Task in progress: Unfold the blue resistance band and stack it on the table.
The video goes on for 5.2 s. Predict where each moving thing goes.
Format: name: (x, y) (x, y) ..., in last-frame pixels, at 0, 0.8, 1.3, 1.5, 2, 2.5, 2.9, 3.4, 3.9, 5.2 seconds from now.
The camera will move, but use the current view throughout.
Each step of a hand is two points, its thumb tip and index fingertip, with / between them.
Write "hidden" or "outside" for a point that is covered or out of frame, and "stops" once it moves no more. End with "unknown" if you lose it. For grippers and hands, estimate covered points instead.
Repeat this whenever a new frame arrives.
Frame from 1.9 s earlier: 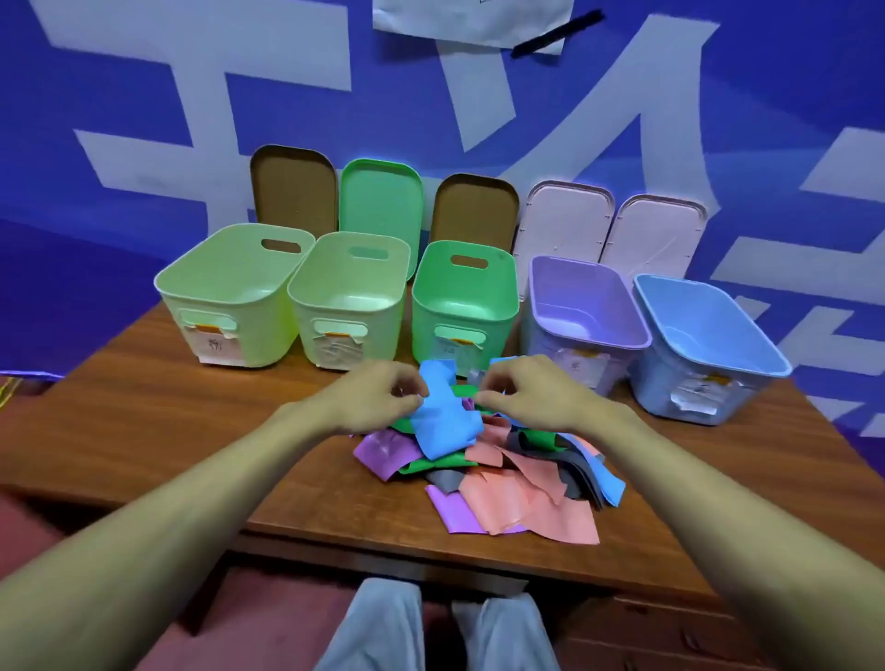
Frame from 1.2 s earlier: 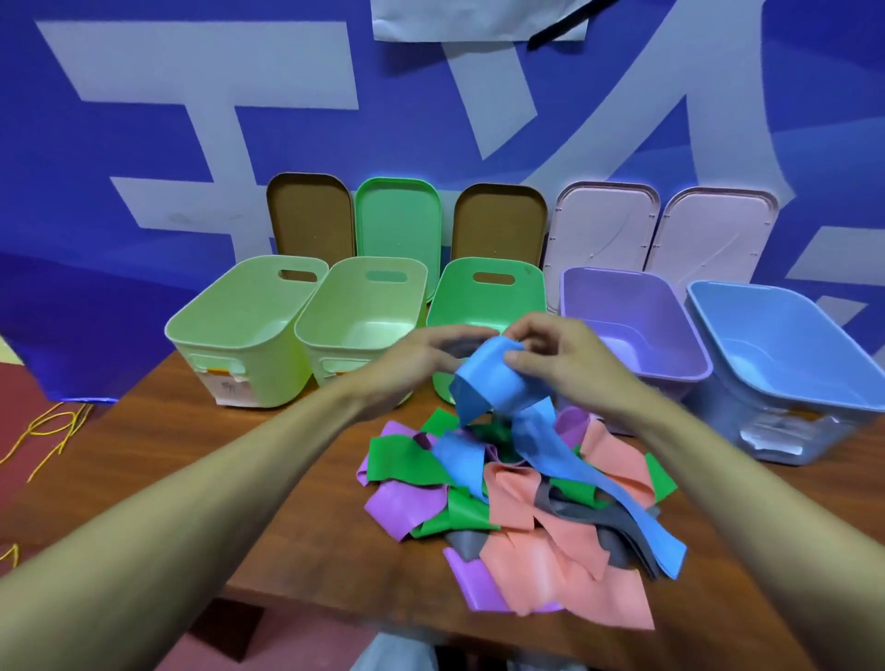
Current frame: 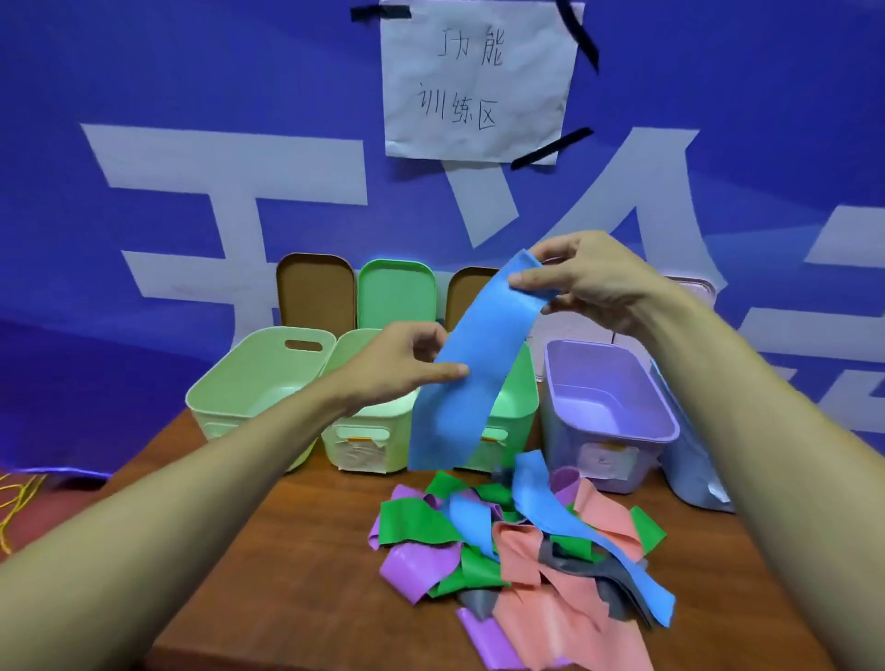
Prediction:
blue resistance band: (474, 360) (391, 424) (302, 534) (289, 566) (280, 578) (285, 577) (276, 596) stops
blue resistance band: (470, 520) (470, 520) (470, 520) (470, 520) (470, 520) (470, 520) (470, 520) (465, 521) (473, 471) (493, 485)
left hand: (472, 370)/(452, 367) (411, 417)/(426, 408) (310, 539)/(317, 546) (294, 572)/(296, 579) (278, 572)/(266, 582) (281, 571)/(310, 544) (372, 530)/(384, 514) (433, 514)/(445, 512) (424, 462)/(435, 449) (437, 428)/(435, 399)
right hand: (505, 286)/(513, 278) (387, 286)/(392, 283) (369, 402)/(373, 401) (367, 450)/(352, 452) (349, 475)/(338, 476) (355, 487)/(346, 479) (464, 473)/(457, 472) (475, 520)/(492, 538) (489, 454)/(499, 464) (524, 464)/(520, 466)

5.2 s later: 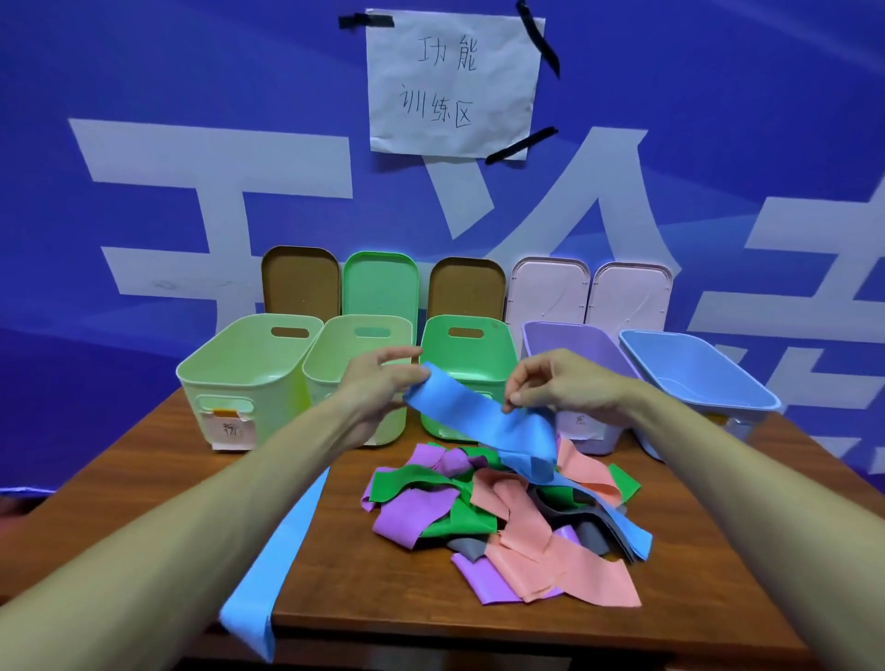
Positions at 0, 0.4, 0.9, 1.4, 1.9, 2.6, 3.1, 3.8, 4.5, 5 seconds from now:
blue resistance band: (484, 419) (455, 414) (369, 365) (310, 420) (263, 521) (280, 539) (284, 549) (296, 505) stops
blue resistance band: (615, 520) (615, 520) (615, 520) (615, 520) (615, 520) (615, 520) (615, 520) (615, 520) (544, 462) (583, 465)
left hand: (430, 374)/(427, 352) (449, 328)/(458, 310) (297, 232)/(346, 274) (299, 483)/(295, 482) (240, 573)/(243, 570) (263, 554)/(284, 513) (283, 515)/(302, 488) (371, 462)/(364, 468) (503, 436)/(518, 435) (497, 409)/(518, 401)
right hand: (511, 401)/(508, 401) (474, 370)/(467, 363) (376, 253)/(374, 253) (338, 302)/(337, 292) (310, 413)/(308, 401) (313, 445)/(309, 438) (328, 451)/(324, 452) (447, 445)/(440, 439) (555, 499)/(554, 480) (570, 440)/(580, 444)

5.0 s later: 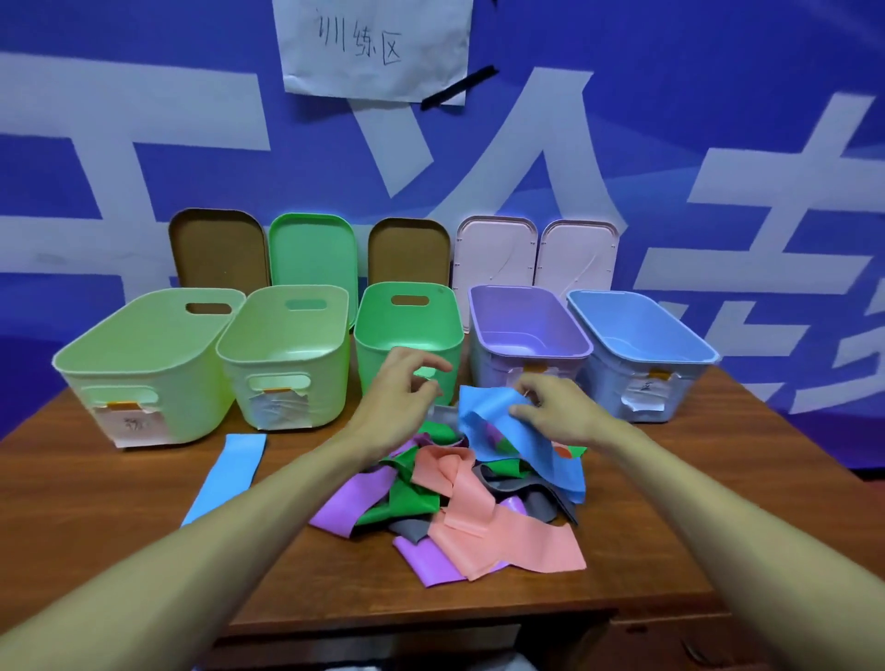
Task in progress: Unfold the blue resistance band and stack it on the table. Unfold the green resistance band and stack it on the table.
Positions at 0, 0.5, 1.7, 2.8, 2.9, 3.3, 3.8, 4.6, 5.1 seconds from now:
blue resistance band: (523, 436) (485, 406) (360, 373) (193, 430) (165, 492) (126, 554) (160, 544) (173, 545) (176, 549)
left hand: (435, 381)/(456, 370) (476, 396)/(466, 402) (358, 284)/(362, 297) (238, 455)/(265, 438) (216, 489)/(236, 472) (166, 542)/(171, 538) (185, 531)/(189, 485) (208, 492)/(230, 461) (223, 494)/(239, 462)
right hand: (514, 407)/(524, 411) (464, 349)/(469, 342) (389, 304)/(395, 297) (296, 271)/(294, 268) (286, 306)/(283, 302) (247, 393)/(226, 386) (251, 414)/(239, 408) (256, 431)/(249, 423) (278, 450)/(291, 446)

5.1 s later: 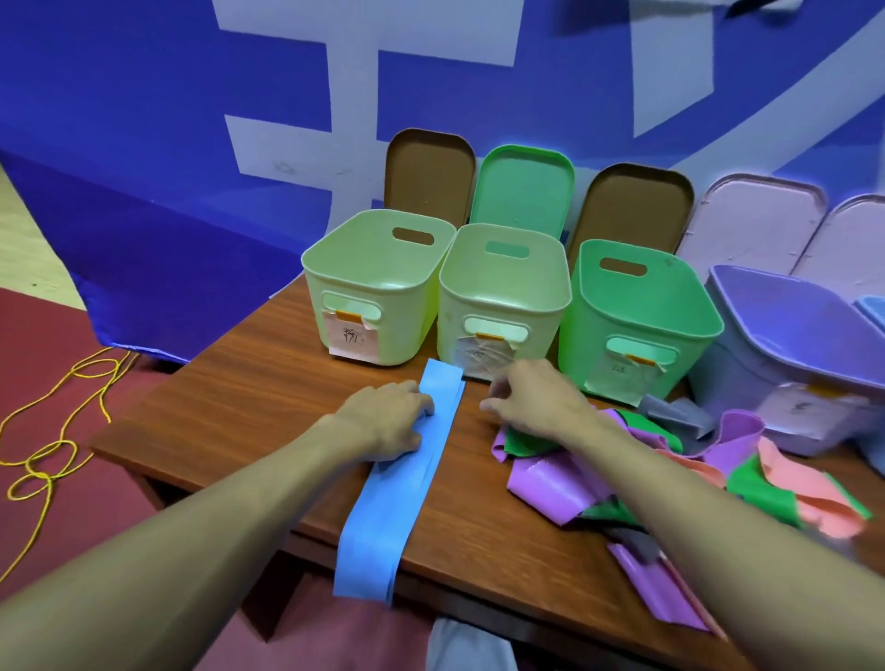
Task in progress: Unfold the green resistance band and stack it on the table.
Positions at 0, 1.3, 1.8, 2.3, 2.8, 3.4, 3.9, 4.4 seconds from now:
blue resistance band: (401, 477) (495, 573) stops
green resistance band: (530, 443) (805, 349) outside outside outside outside outside outside
left hand: (423, 429)/(435, 401) (732, 262)/(733, 266) (841, 168)/(851, 160) outside outside outside outside outside
right hand: (483, 402)/(491, 400) (745, 310)/(749, 313) (861, 196)/(852, 190) outside outside outside outside outside

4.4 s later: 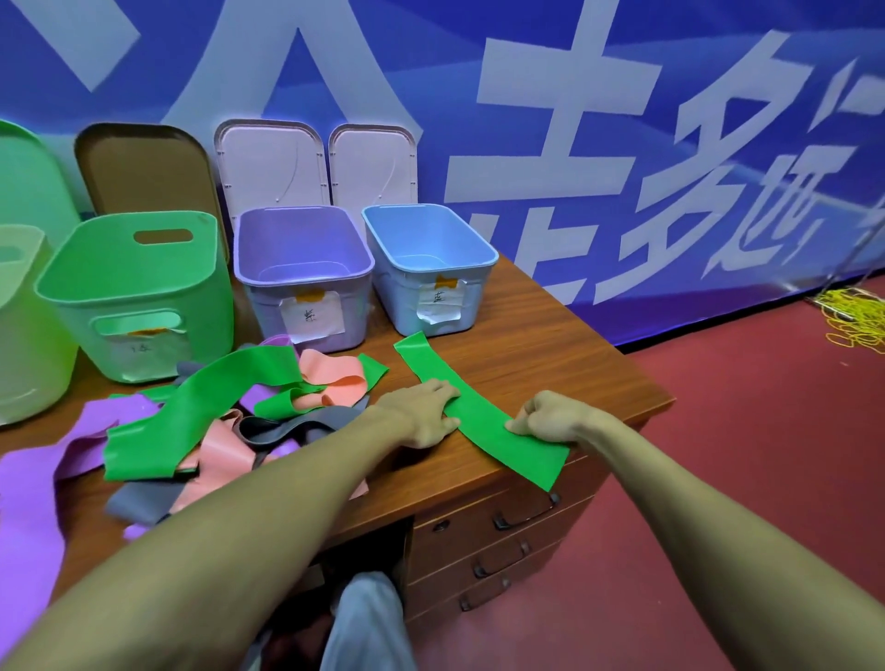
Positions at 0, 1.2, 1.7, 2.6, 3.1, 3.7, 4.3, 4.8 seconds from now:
green resistance band: (480, 415) hidden (445, 477) stops
green resistance band: (201, 404) (222, 399) (240, 396) (256, 318) (220, 277) (346, 278) (357, 305) (389, 309)
left hand: (463, 416)/(458, 387) (187, 386)/(205, 367) (147, 453)/(138, 442) (197, 256)/(193, 256) (195, 228)/(188, 235) (250, 200)/(250, 160) (320, 152)/(327, 137) (365, 155)/(359, 135)
right hand: (504, 424)/(514, 437) (347, 392)/(348, 400) (261, 392)/(263, 394) (181, 375)/(199, 261) (272, 228)/(282, 171) (297, 93)/(285, 85) (373, 122)/(371, 150) (367, 325)/(360, 336)

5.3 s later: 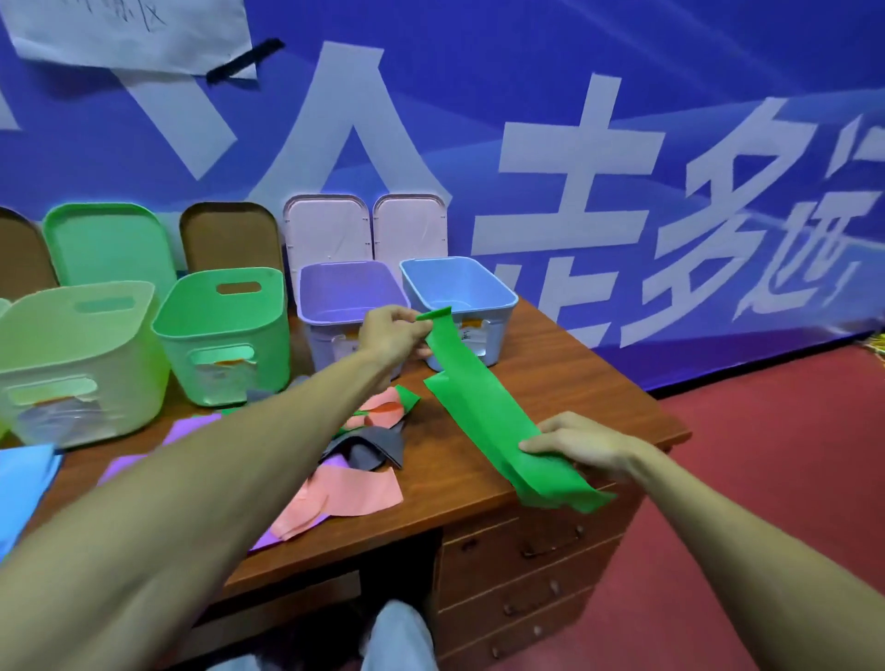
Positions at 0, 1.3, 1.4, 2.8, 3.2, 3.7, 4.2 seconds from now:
green resistance band: (498, 412) (503, 432) (507, 436) (453, 443) stops
green resistance band: (330, 422) (330, 422) (330, 422) (330, 423) (322, 371) (250, 358) (335, 346)
left hand: (427, 326)/(423, 324) (474, 422)/(481, 420) (492, 440)/(487, 428) (269, 454)/(287, 428) (229, 414)/(246, 400) (151, 322)/(192, 340) (248, 336)/(261, 315)
right hand: (518, 449)/(518, 462) (526, 462)/(549, 465) (529, 467)/(546, 469) (325, 402)/(351, 417) (313, 341)/(313, 347) (235, 297)/(213, 280) (338, 337)/(316, 331)

